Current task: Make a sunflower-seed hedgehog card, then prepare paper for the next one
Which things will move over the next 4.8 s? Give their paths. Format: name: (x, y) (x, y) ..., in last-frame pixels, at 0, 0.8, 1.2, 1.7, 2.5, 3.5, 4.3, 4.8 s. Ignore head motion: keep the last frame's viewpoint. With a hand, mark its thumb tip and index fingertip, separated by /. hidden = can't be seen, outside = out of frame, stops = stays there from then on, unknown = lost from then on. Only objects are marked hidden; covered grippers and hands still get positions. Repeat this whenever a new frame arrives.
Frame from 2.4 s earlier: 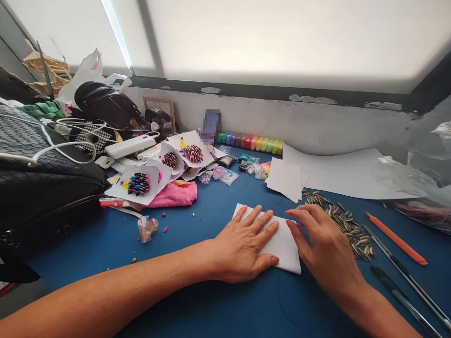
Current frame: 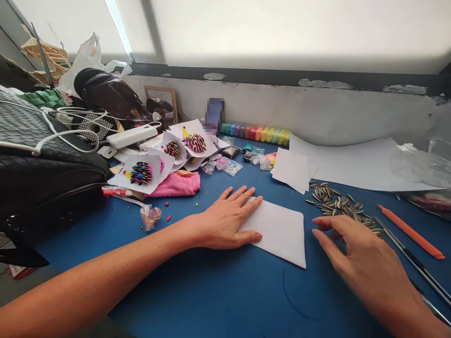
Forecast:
folded white paper: (273, 230) (286, 252) (286, 248) (287, 250) (278, 236) (281, 236) (289, 207) (294, 182)
left hand: (262, 238)/(262, 200) (288, 218)/(285, 227) (293, 208)/(285, 222) (300, 220)/(276, 228) (276, 208)/(260, 214) (278, 207)/(262, 215) (263, 180)/(262, 192) (314, 220)/(310, 227)
right hand: (313, 228)/(308, 224) (317, 214)/(315, 220) (315, 230)/(309, 235) (318, 223)/(310, 235) (311, 219)/(306, 237) (306, 216)/(307, 238) (319, 218)/(326, 238) (306, 218)/(303, 223)

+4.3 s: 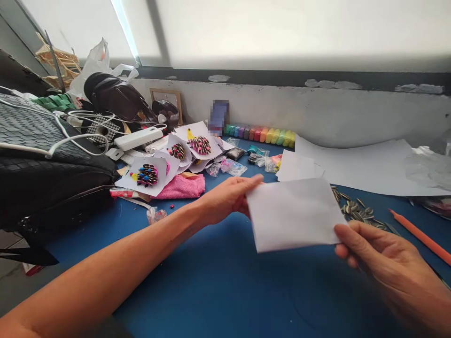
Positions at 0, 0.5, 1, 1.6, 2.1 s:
folded white paper: (296, 214) (302, 188) (299, 190) (319, 193) (318, 255)
left hand: (269, 186)/(268, 197) (323, 228)/(319, 235) (303, 208)/(302, 224) (271, 186)/(268, 189) (265, 186)/(272, 193)
right hand: (329, 226)/(335, 247) (315, 226)/(311, 230) (302, 231)/(296, 233) (317, 227)/(312, 231) (336, 239)/(329, 226)

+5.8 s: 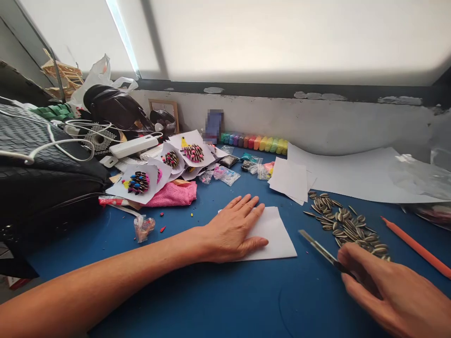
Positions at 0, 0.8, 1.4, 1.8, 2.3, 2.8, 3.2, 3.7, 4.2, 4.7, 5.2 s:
folded white paper: (268, 234) (271, 239) (262, 233) (253, 228) (250, 222) (250, 222) (250, 220) (250, 221) (250, 222) (249, 221) (256, 225)
slim metal utility knife: (338, 266) (334, 265) (326, 266) (322, 264) (321, 254) (308, 252) (305, 250) (300, 250) (296, 253) (283, 250) (290, 251)
left hand: (269, 244)/(265, 207) (262, 224)/(270, 220) (251, 211)/(259, 209) (267, 248)/(281, 234) (268, 243)/(283, 234) (268, 244)/(285, 237) (268, 243)/(284, 240) unknown
right hand: (340, 265)/(340, 274) (333, 268)/(336, 278) (330, 269)/(324, 271) (329, 271)/(319, 266) (329, 259)/(315, 253) (321, 262)/(300, 246) (328, 267)/(301, 249) (325, 268)/(296, 249) (320, 268)/(290, 245) (305, 269)/(279, 246) (313, 268)/(288, 247)

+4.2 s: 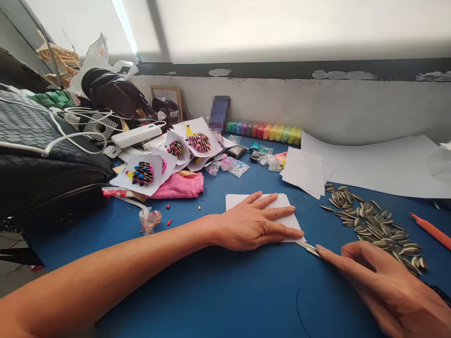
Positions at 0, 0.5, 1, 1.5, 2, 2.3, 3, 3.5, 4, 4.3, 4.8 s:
folded white paper: (264, 217) (262, 217) (269, 222) (268, 223) (267, 223) (266, 223) (264, 223) (261, 222) (263, 222) (265, 223) (270, 225)
slim metal utility knife: (317, 253) (301, 249) (310, 251) (305, 252) (300, 253) (293, 254) (274, 257) (258, 257) (251, 261) (252, 276) (411, 246)
left hand: (286, 239)/(301, 236) (286, 239)/(301, 235) (262, 226)/(291, 223) (273, 236)/(292, 225) (273, 236)/(292, 226) (272, 237)/(291, 225) (272, 236)/(291, 225) (273, 236)/(291, 224) (273, 237)/(291, 223) (271, 238)/(286, 221) (257, 217)/(250, 201)
right hand: (346, 270)/(311, 243) (328, 270)/(298, 244) (338, 270)/(307, 246) (335, 274)/(305, 249) (330, 272)/(297, 248) (322, 272)/(291, 249) (304, 273)/(273, 251) (299, 275)/(266, 256) (286, 277)/(255, 256) (291, 282)/(258, 265) (406, 242)/(391, 240)

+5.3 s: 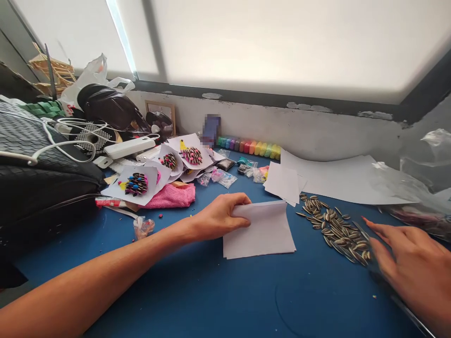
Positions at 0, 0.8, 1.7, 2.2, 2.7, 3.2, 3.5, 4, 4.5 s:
folded white paper: (259, 230) (286, 187) (303, 173) stops
slim metal utility knife: (381, 261) hidden (373, 239) (373, 239) (373, 239) (373, 239) (373, 239) hidden hidden
bag of yellow clay: hidden hidden hidden (264, 177) (264, 177) (271, 171) (266, 176) (257, 187) (257, 187)
small clear plastic bag: (258, 176) (258, 176) (258, 176) (258, 176) (258, 176) (257, 174) (244, 181) (244, 186) (244, 186)
left hand: (248, 224)/(248, 216) (250, 217)/(256, 209) (261, 239)/(268, 230) (262, 240)/(266, 231) (263, 239)/(269, 230) (263, 239)/(268, 230) (263, 238)/(267, 229) stops
right hand: (366, 236)/(359, 237) (307, 199)/(306, 207) (279, 216)/(275, 207) (269, 202)/(271, 194) (264, 200)/(265, 190) (251, 187)/(252, 177) (248, 185)/(248, 176) (245, 170)/(247, 162) (253, 172)/(255, 164)

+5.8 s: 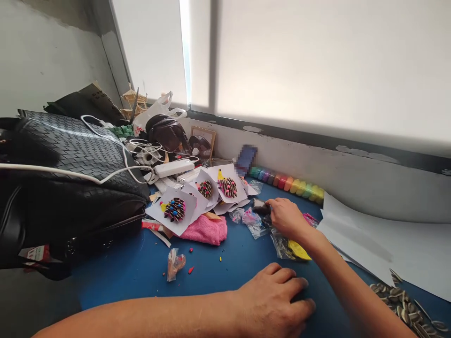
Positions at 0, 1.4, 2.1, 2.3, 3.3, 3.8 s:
long rainbow clay pack: (287, 184) (288, 184) (292, 177) (309, 177) (325, 238) (310, 237)
left hand: (310, 326)/(309, 307) (307, 310)/(310, 302) (312, 318)/(311, 302) (304, 326)/(316, 308) (351, 265)/(331, 257) (336, 265)/(314, 251)
right hand: (263, 211)/(264, 202) (307, 195)/(313, 188) (317, 184)/(324, 175) (331, 184)/(342, 172) (343, 286)/(333, 298) (352, 288)/(337, 317)

